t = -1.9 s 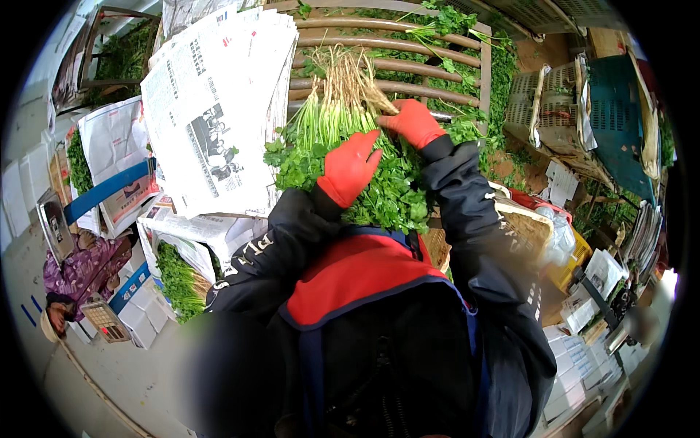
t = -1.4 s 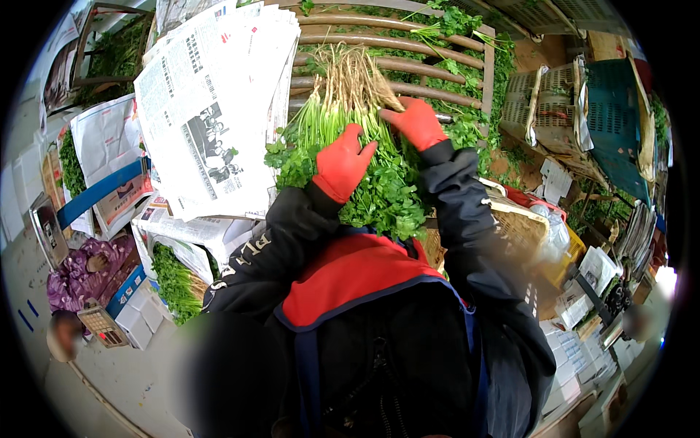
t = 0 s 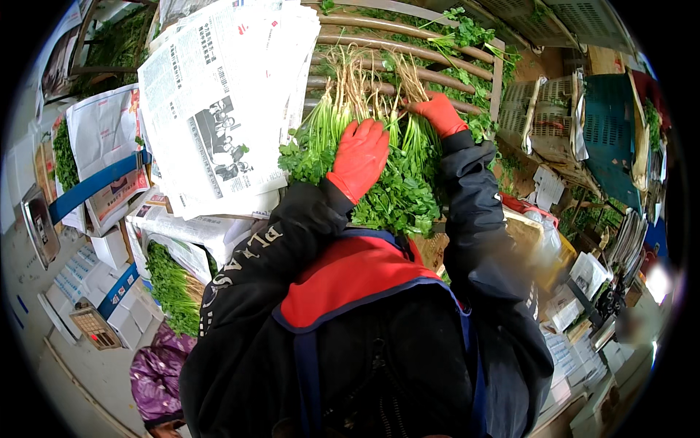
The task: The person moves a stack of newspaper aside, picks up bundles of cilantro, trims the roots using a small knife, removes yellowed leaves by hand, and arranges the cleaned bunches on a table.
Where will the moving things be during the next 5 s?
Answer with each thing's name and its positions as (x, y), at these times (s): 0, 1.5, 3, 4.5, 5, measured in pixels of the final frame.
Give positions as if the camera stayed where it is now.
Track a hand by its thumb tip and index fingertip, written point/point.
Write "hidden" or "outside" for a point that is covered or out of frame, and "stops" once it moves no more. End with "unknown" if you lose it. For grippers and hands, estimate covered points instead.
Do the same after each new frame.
bunch of cilantro with roots: (417, 148) (433, 160) (449, 173) (431, 179) (537, 203)
left hand: (385, 150)/(389, 132) (392, 137)/(401, 122) (377, 176)/(388, 160) (418, 146)/(426, 133) (439, 144)/(444, 137)
right hand: (407, 103)/(405, 97) (412, 125)/(418, 116) (443, 129)/(437, 131) (434, 139)/(436, 129) (580, 204)/(579, 199)

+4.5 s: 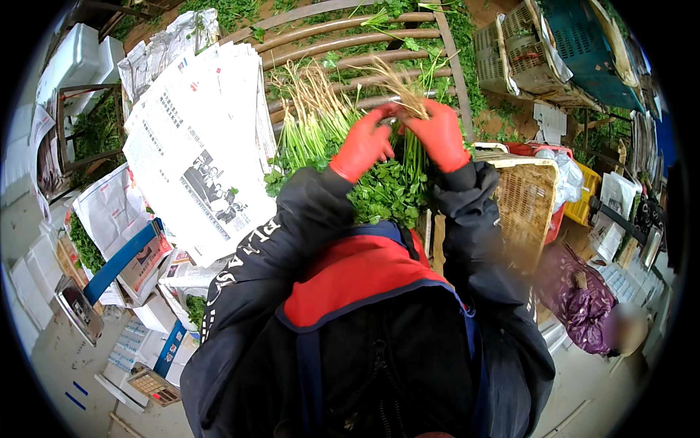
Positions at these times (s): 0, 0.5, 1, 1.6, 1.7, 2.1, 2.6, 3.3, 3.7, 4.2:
bunch of cilantro with roots: (412, 153) (534, 137) (431, 139) (432, 124) (452, 119) (376, 152) (403, 142) (368, 150) (392, 148) (496, 97)
left hand: (388, 127)/(393, 112) (409, 116)/(412, 108) (372, 172)/(374, 152) (364, 169)/(364, 151) (365, 165)/(365, 147) (355, 146)/(353, 138) (356, 150)/(357, 137) (358, 150)/(359, 136) (367, 123)/(365, 107) (357, 130)/(356, 126)
right hand: (399, 114)/(399, 103) (576, 120)/(574, 115) (417, 94)/(417, 98) (430, 71)/(431, 71) (451, 65)/(454, 66) (358, 122)/(370, 115) (378, 104)/(389, 99) (353, 107)/(366, 96) (372, 108)/(371, 99) (522, 59)/(528, 57)

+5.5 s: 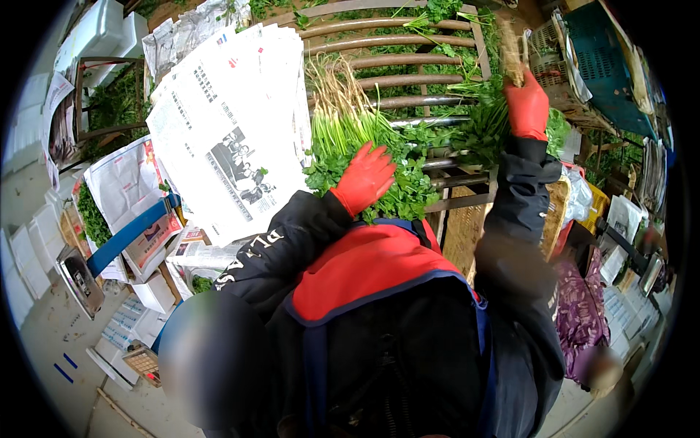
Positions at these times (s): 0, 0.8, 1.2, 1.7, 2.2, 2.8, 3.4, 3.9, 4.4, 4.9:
bunch of cilantro with roots: (498, 120) (419, 155) (437, 160) (434, 158) (527, 136) (401, 143) (403, 144) (406, 142) (405, 138) (408, 145)
left hand: (389, 181)/(393, 166) (385, 141)/(382, 120) (399, 135)/(396, 110) (387, 130)/(386, 121) (389, 175)/(396, 162) (378, 185)/(373, 185) (379, 129)/(363, 128) (373, 122)/(369, 122) (375, 122)/(365, 123) (387, 119)/(376, 124)
right hand: (497, 77)/(506, 69) (399, 123)/(396, 115) (424, 116)/(420, 111) (431, 115)/(433, 115) (536, 104)/(528, 95) (369, 109)/(369, 113) (389, 103)/(385, 99) (389, 104)/(387, 100) (394, 104)/(393, 100) (397, 111)/(396, 106)

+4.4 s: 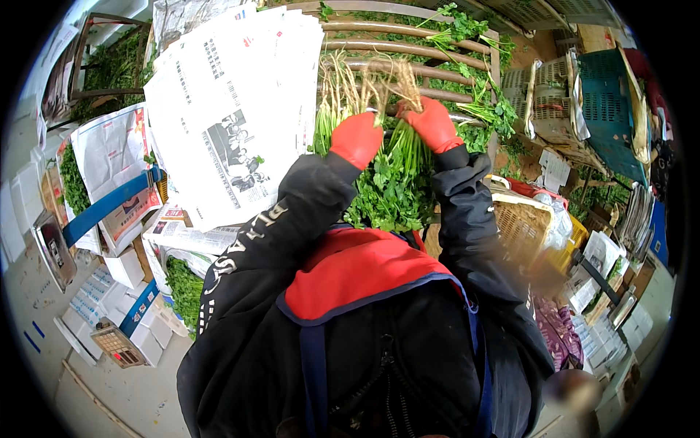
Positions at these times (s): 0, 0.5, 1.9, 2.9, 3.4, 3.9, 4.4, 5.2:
bunch of cilantro with roots: (406, 148) (408, 156) (426, 158) (369, 149) (379, 147) (379, 147) (383, 146) (392, 153)
left hand: (379, 127)/(368, 126) (392, 127)/(380, 129) (382, 130)/(361, 129) (343, 84)/(352, 82) (355, 131)/(338, 120) (347, 129)/(341, 121) (356, 124)/(348, 118) (367, 126)/(353, 116)
right hand: (402, 113)/(401, 108) (404, 120)/(403, 115) (422, 113)/(418, 112) (376, 110)/(384, 100) (363, 105)/(367, 98) (358, 112)/(355, 97) (365, 103)/(367, 99) (374, 115)/(379, 112)

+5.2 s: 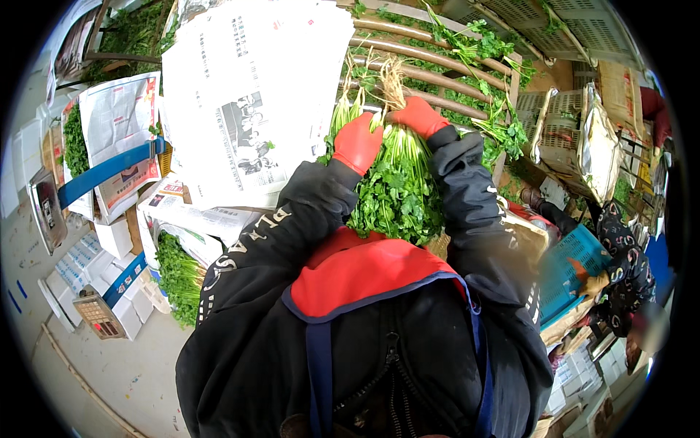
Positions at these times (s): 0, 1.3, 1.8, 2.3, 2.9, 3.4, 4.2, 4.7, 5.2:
bunch of cilantro with roots: (401, 157) (399, 153) (384, 145) (474, 123) (419, 81) (603, 149) (463, 158) (593, 187) (427, 174)
left hand: (381, 127)/(368, 115) (360, 129)/(340, 105) (349, 114)/(349, 108) (360, 113)/(358, 91) (325, 77)/(330, 59) (349, 90)/(357, 74) (452, 141)/(464, 131) (518, 101)/(527, 82) (443, 160)/(435, 153)
right hand: (388, 117)/(393, 115) (397, 101)/(396, 106) (364, 91)/(362, 92) (520, 91)/(522, 86) (493, 42)/(487, 38) (628, 150)/(634, 153) (441, 197)/(437, 186) (607, 205)/(618, 199) (454, 126)/(455, 127)

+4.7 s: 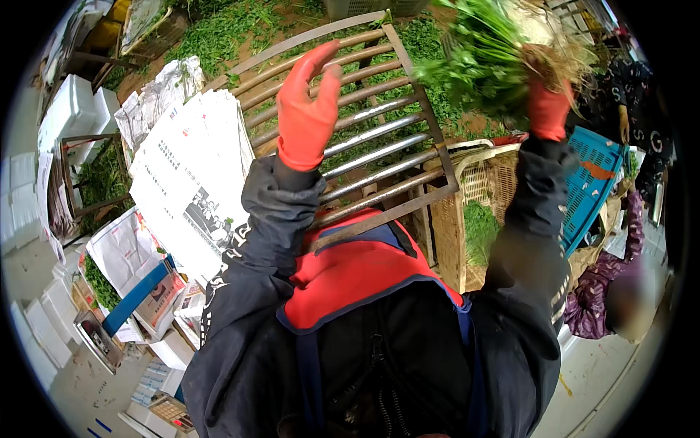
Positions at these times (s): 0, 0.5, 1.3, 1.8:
bunch of cilantro with roots: (501, 57) (366, 165) (323, 167) (326, 163)
left hand: (333, 61)/(333, 38) (364, 145)/(360, 143) (322, 144)/(292, 128) (318, 141)/(294, 127)
right hand: (528, 60)/(534, 44) (363, 110)/(368, 110) (328, 121)/(340, 102) (329, 147)/(349, 126)

